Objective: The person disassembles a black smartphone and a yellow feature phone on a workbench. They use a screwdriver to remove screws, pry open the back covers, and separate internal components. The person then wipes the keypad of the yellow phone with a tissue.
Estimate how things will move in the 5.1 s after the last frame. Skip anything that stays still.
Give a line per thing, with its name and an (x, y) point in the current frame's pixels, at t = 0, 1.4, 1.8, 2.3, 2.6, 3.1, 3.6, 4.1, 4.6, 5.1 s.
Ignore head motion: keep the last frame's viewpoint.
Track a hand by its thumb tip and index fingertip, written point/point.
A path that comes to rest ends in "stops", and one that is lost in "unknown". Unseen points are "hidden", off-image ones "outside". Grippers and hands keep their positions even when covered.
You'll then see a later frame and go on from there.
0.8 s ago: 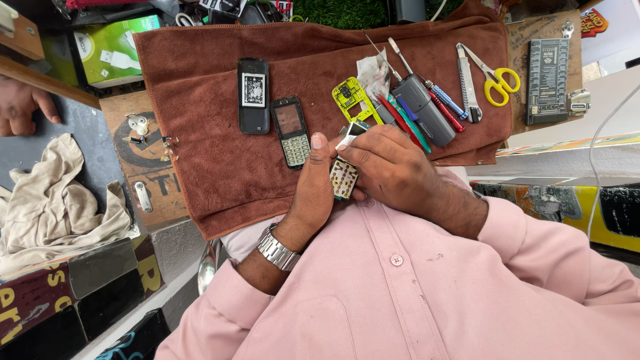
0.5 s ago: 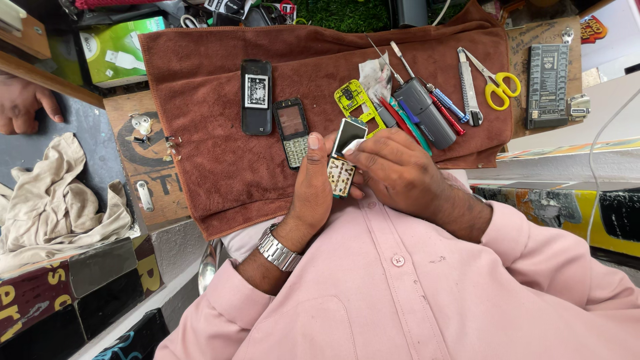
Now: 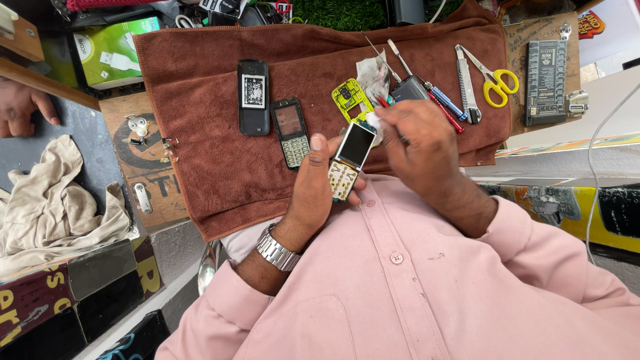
feature phone circuit board with screen: (349, 162) (338, 159) (334, 156) (326, 153) (331, 154) (331, 159) (323, 150) stops
white tissue: (375, 124) (321, 133) (325, 140) (342, 115) (324, 139) (326, 125) (320, 138) (339, 117) (322, 132) (317, 134)
left hand: (315, 137)/(362, 140) (298, 135)/(339, 135) (293, 136)/(345, 134) (282, 134)/(337, 124) (287, 131)/(344, 129) (294, 131)/(343, 140) (278, 127)/(336, 125) (288, 131)/(338, 127) stops
right hand: (385, 124)/(379, 112) (345, 193)/(331, 137) (345, 197)/(329, 147) (348, 178)/(343, 122) (344, 195)/(328, 143) (342, 188)/(331, 134) (344, 193)/(324, 147) (349, 168)/(343, 114) (341, 190)/(325, 139) (339, 190)/(324, 139)

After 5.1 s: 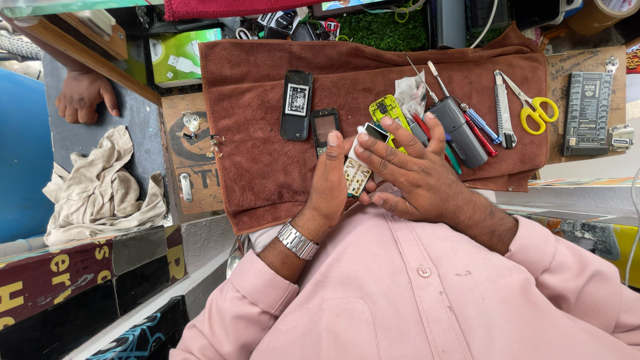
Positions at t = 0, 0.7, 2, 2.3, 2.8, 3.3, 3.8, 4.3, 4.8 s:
feature phone circuit board with screen: (363, 161) (362, 162) (351, 155) (361, 161) (361, 162) (363, 163) (364, 165) (364, 165) (341, 140)
white tissue: (356, 144) (362, 133) (362, 139) (368, 137) (379, 125) (371, 133) (370, 140) (383, 124) (373, 87)
left hand: (330, 135)/(374, 138) (331, 135)/(372, 145) (313, 133)/(366, 134) (328, 138)/(373, 141) (326, 137)/(370, 139) (329, 137)/(375, 145) (327, 137)/(375, 148) (331, 140)/(377, 142) (313, 126)/(345, 119)
right hand: (373, 199)/(362, 150) (370, 194)/(365, 139) (371, 206)/(358, 156) (369, 202)/(360, 149) (372, 192)/(367, 135) (371, 199)/(363, 141) (370, 199)/(357, 150) (380, 182)/(383, 121) (376, 118)/(374, 74)

